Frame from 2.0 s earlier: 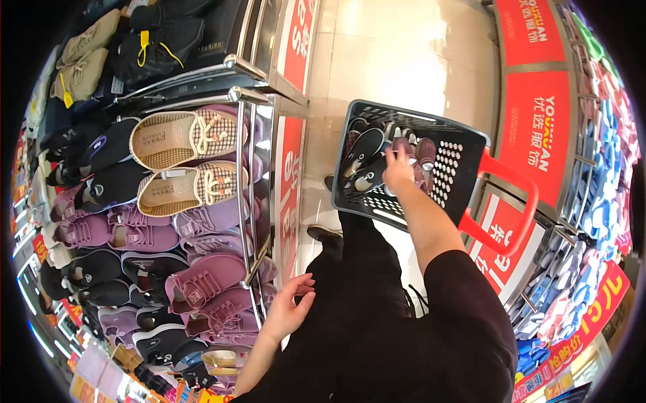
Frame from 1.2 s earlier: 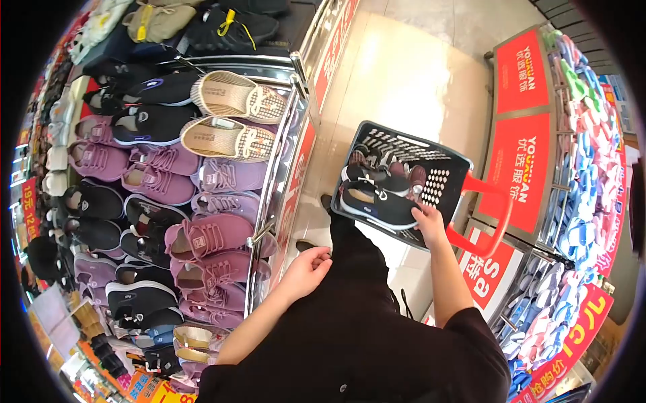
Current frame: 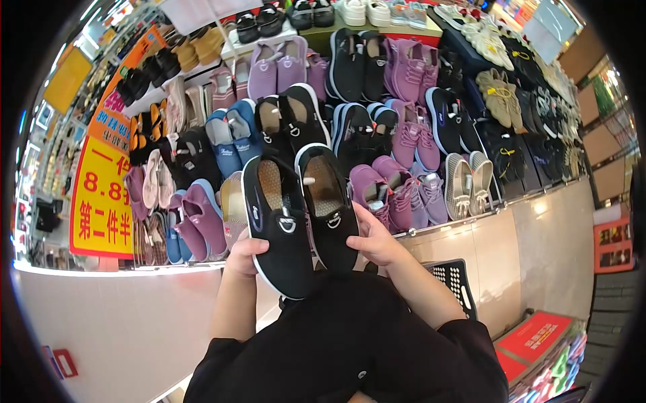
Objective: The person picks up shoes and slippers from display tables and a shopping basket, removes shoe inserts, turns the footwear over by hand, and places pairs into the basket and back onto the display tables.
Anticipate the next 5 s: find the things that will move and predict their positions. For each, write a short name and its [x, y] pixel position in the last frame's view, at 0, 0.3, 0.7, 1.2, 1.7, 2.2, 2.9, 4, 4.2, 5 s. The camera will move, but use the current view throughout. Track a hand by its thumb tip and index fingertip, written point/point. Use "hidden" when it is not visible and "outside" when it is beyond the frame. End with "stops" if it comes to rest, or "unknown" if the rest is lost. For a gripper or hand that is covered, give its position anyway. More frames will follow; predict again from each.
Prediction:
pair of black slip-on shoes with silver rings: [302, 217] [315, 212] [323, 204] [325, 206] [333, 199] [342, 196] [289, 209] [220, 83] [229, 80] [229, 80]
left hand: [261, 245]/[287, 216] [287, 231]/[288, 202] [298, 220]/[293, 201] [305, 232]/[292, 203] [309, 220]/[291, 196] [327, 225]/[300, 184] [283, 211]/[275, 199] [218, 81]/[203, 82] [241, 103]/[232, 96] [345, 290]/[344, 282]
right hand: [346, 243]/[338, 202] [349, 244]/[342, 205] [365, 237]/[356, 197] [361, 236]/[353, 193] [372, 230]/[364, 190] [370, 233]/[373, 192] [324, 251]/[317, 201] [396, 325]/[399, 319] [401, 335]/[402, 331] [422, 320]/[425, 319]

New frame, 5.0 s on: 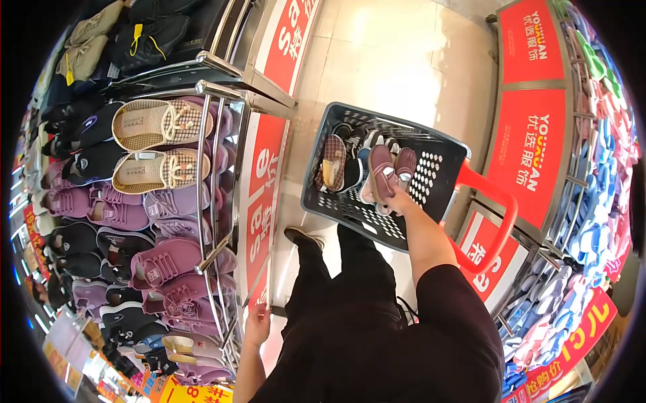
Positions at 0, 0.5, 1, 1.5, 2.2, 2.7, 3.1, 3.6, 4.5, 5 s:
pair of mauve knit slip-on shoes: [391, 172] [366, 206] [200, 326] [197, 356] [103, 311] [105, 273] [103, 280] [105, 274] stops
dark shopping basket with red handle: [384, 176] [384, 176] [384, 176] [384, 176] [384, 176] [384, 176] [384, 176] [384, 176] [381, 185] [358, 201]
left hand: [270, 313]/[265, 305] [298, 296]/[281, 272] [212, 341]/[185, 300] [157, 342]/[163, 324] [117, 342]/[110, 318] [128, 286]/[113, 296] [123, 269]/[97, 266] [130, 297]/[107, 295] [304, 354]/[297, 349] [298, 365]/[291, 359]
right hand: [386, 200]/[391, 187] [372, 203]/[372, 207] [209, 380]/[197, 348] [199, 374]/[192, 318] [98, 308]/[96, 282] [130, 265]/[122, 248] [213, 264]/[199, 248] [412, 281]/[427, 270] [499, 211]/[504, 200] [471, 229]/[477, 217]

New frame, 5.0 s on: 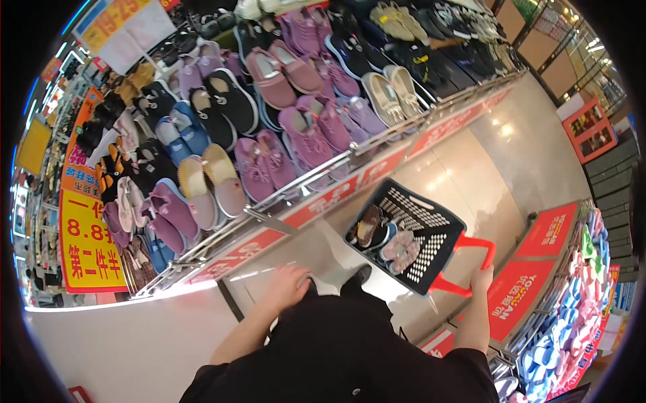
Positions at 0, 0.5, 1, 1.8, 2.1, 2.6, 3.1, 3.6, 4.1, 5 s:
pair of brown plaid shoes: [367, 227] [367, 227] [367, 227] [367, 227] [311, 254] [315, 258] [323, 303] [228, 312] [201, 285] [141, 249]
dark shopping basket with red handle: [406, 237] [385, 247] [362, 263] [335, 275] [337, 276] [337, 275] [327, 270] stops
left hand: [307, 282]/[307, 271] [266, 297]/[268, 288] [268, 323]/[269, 313] [295, 279]/[296, 276] [299, 271]/[300, 268] [307, 263]/[303, 258] [248, 326]/[255, 327] [176, 343]/[172, 343] [138, 288]/[149, 279] [122, 262]/[123, 256]
right hand: [479, 269]/[484, 265] [447, 298]/[452, 295] [417, 318]/[425, 315] [381, 339]/[390, 341] [385, 343]/[395, 343] [387, 341]/[395, 340] [358, 300]/[348, 293] [217, 265]/[206, 281] [177, 278]/[174, 256] [136, 256]/[139, 247]

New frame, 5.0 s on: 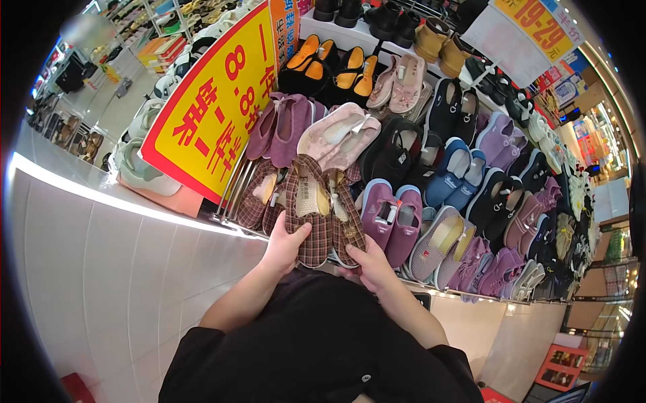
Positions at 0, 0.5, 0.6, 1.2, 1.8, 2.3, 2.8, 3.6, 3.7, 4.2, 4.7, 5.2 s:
pair of brown plaid shoes: [321, 213] [276, 108] [279, 116] stops
pair of pale pink floral flats: [401, 344] [401, 344] [401, 344] [401, 344] [401, 344] [397, 341] [392, 343] [422, 332] [428, 324] [417, 283] [404, 268] [360, 173]
left hand: [308, 222]/[303, 205] [260, 118]/[240, 108] [278, 130]/[257, 117] [351, 222]/[358, 208] [371, 299]/[376, 298] [355, 314]/[354, 310] [342, 322]/[340, 318] [392, 342]/[419, 313] [395, 342]/[423, 310] [388, 252]/[416, 249] [375, 267]/[382, 259] [325, 175]/[329, 156]
right hand: [348, 245]/[348, 229] [286, 159]/[296, 145] [290, 179]/[297, 162] [367, 287]/[362, 272] [356, 360]/[356, 358] [366, 346]/[375, 342] [368, 344]/[368, 345] [431, 337]/[420, 334] [444, 330]/[434, 326] [469, 300]/[471, 282] [420, 284]/[416, 270] [387, 201]/[393, 184]

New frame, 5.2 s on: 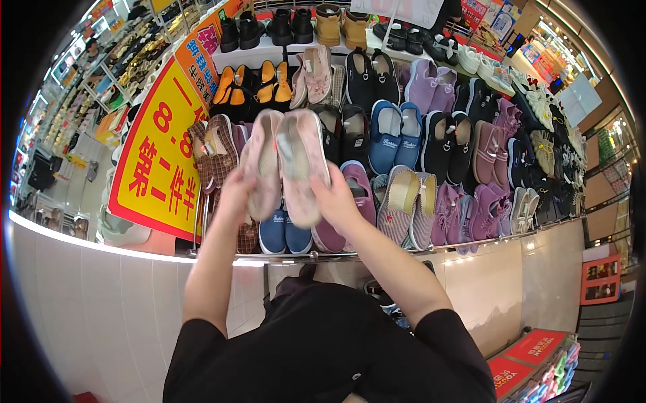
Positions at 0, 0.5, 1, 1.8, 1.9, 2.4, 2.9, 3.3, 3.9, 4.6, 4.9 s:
pair of pale pink floral flats: [284, 166] [278, 139] stops
pair of plain black canvas shoes: [384, 292] [384, 292] [384, 292] [384, 292] [384, 292] [384, 292] [384, 292] [384, 292] [385, 292] [397, 308] [415, 281]
left hand: [257, 180]/[258, 163] [284, 149]/[264, 131] [277, 134]/[251, 134] [270, 171]/[270, 174] [269, 168]/[270, 172] [255, 168]/[268, 173] [324, 217]/[327, 206] [380, 282]/[382, 284] [352, 297]/[351, 294] [374, 308]/[374, 303] [413, 314]/[421, 298]
right hand: [312, 180]/[318, 164] [337, 254]/[331, 245] [381, 285]/[379, 275] [387, 287]/[386, 282] [386, 288]/[385, 283] [379, 293]/[379, 288] [387, 336]/[384, 334] [386, 340]/[384, 339] [398, 295]/[404, 293] [408, 329]/[411, 327] [421, 328]/[427, 323]

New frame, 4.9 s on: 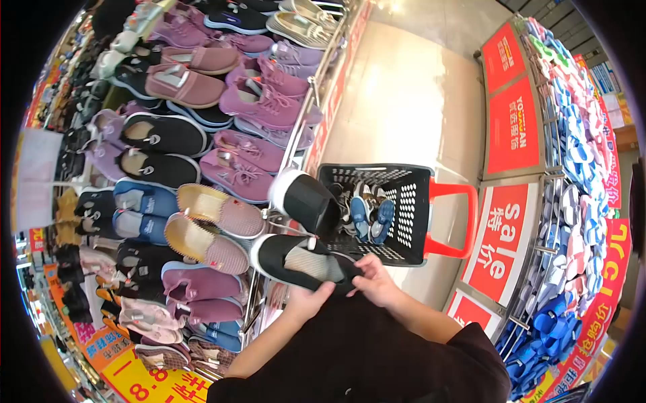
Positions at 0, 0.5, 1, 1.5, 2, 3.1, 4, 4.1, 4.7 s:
pair of plain black canvas shoes: [306, 238] [217, 305] [195, 325] [193, 354] [192, 368] [205, 343] [206, 349] [204, 347] [220, 327]
left hand: [328, 285]/[317, 260] [205, 359]/[202, 306] [181, 333]/[184, 312] [192, 333]/[188, 309] unknown
right hand: [356, 277]/[356, 263] [281, 280]/[249, 233] [214, 315]/[200, 275] [237, 385]/[201, 375] [239, 372]/[221, 372] [229, 342]/[210, 314] [225, 325]/[215, 315] [231, 314]/[219, 312] [267, 275]/[250, 285]

